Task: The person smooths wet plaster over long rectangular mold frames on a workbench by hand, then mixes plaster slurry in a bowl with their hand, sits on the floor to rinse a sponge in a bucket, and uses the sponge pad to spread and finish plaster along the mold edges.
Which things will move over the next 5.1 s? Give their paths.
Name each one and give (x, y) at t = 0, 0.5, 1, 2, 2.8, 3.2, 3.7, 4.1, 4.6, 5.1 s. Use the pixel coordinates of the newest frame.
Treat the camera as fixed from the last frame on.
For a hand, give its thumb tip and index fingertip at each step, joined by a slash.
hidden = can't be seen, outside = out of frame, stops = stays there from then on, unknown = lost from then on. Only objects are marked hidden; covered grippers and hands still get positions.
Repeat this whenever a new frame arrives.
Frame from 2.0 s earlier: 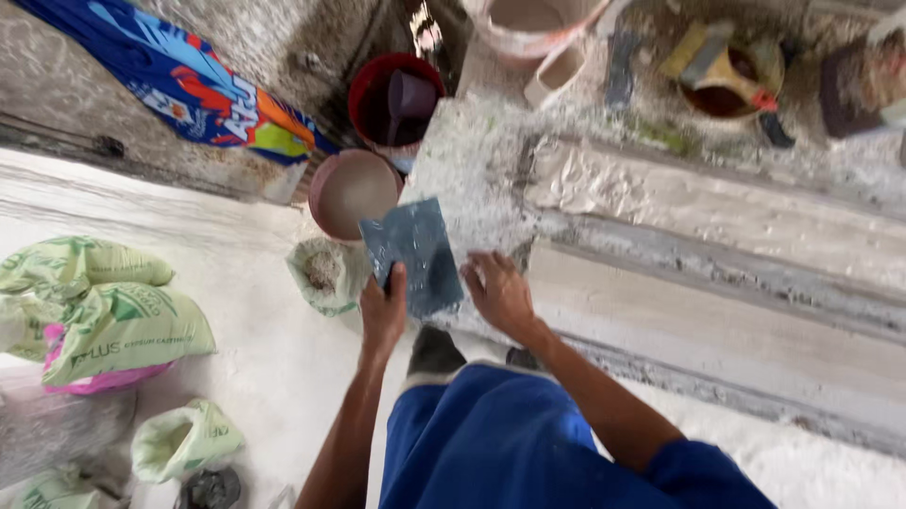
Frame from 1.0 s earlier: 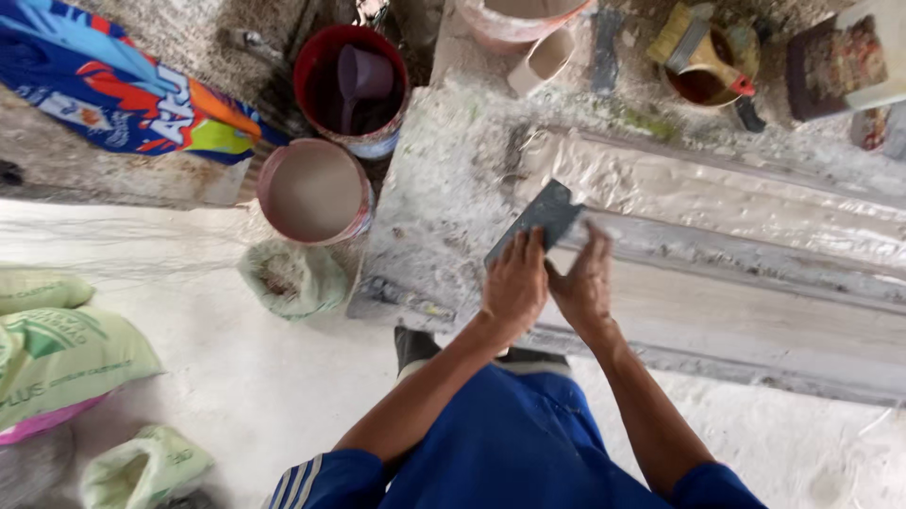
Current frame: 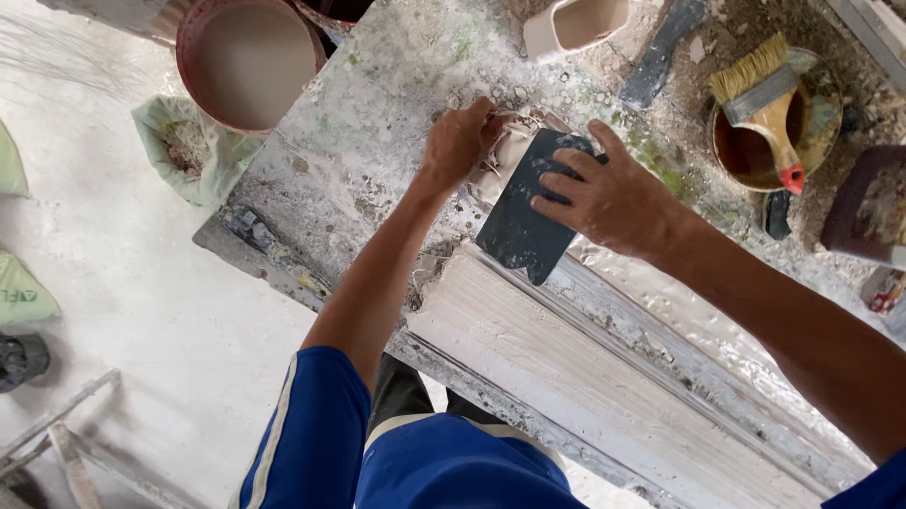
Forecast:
blue-gray flat scraper plate: (537, 206) (551, 199) (572, 193) (568, 187) (567, 164) (622, 202) (733, 272) (809, 339) (902, 412) outside
left hand: (512, 113)/(494, 115) (504, 111)/(500, 106) (505, 115)/(503, 118) (508, 98)/(504, 90) (568, 225)/(561, 155) (635, 261)/(615, 199) (753, 333)/(726, 272) (844, 407)/(810, 344) outside outside
right hand: (574, 207)/(541, 202) (578, 196)/(552, 189) (607, 197)/(576, 191) (597, 182)/(566, 177) (548, 164)/(551, 143) (571, 224)/(587, 192) (674, 294)/(686, 252) (744, 348)/(762, 310) (825, 411)/(842, 377) outside

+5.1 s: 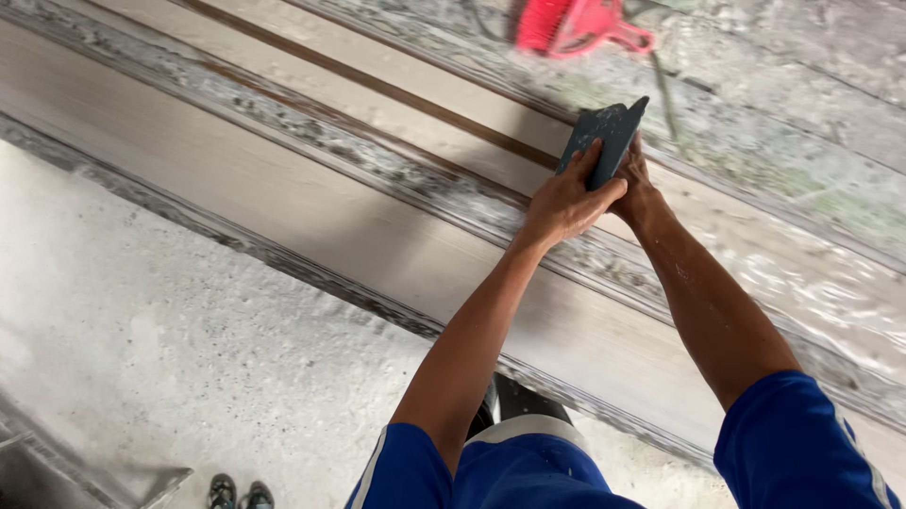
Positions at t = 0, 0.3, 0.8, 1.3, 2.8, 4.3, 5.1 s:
blue-gray flat scraper plate: (602, 143) (727, 201) (897, 300) (888, 334) (795, 278) (704, 377) (712, 395)
left hand: (623, 185)/(593, 137) (767, 250)/(718, 197) outside/(896, 298) (888, 354)/(866, 346) (785, 314)/(761, 296) (693, 386)/(678, 375) (701, 410)/(683, 390)
right hand: (568, 180)/(569, 145) (680, 235)/(680, 195) (829, 320)/(829, 282) (905, 372)/outside outside/(895, 299) outside (777, 377)/(765, 359)

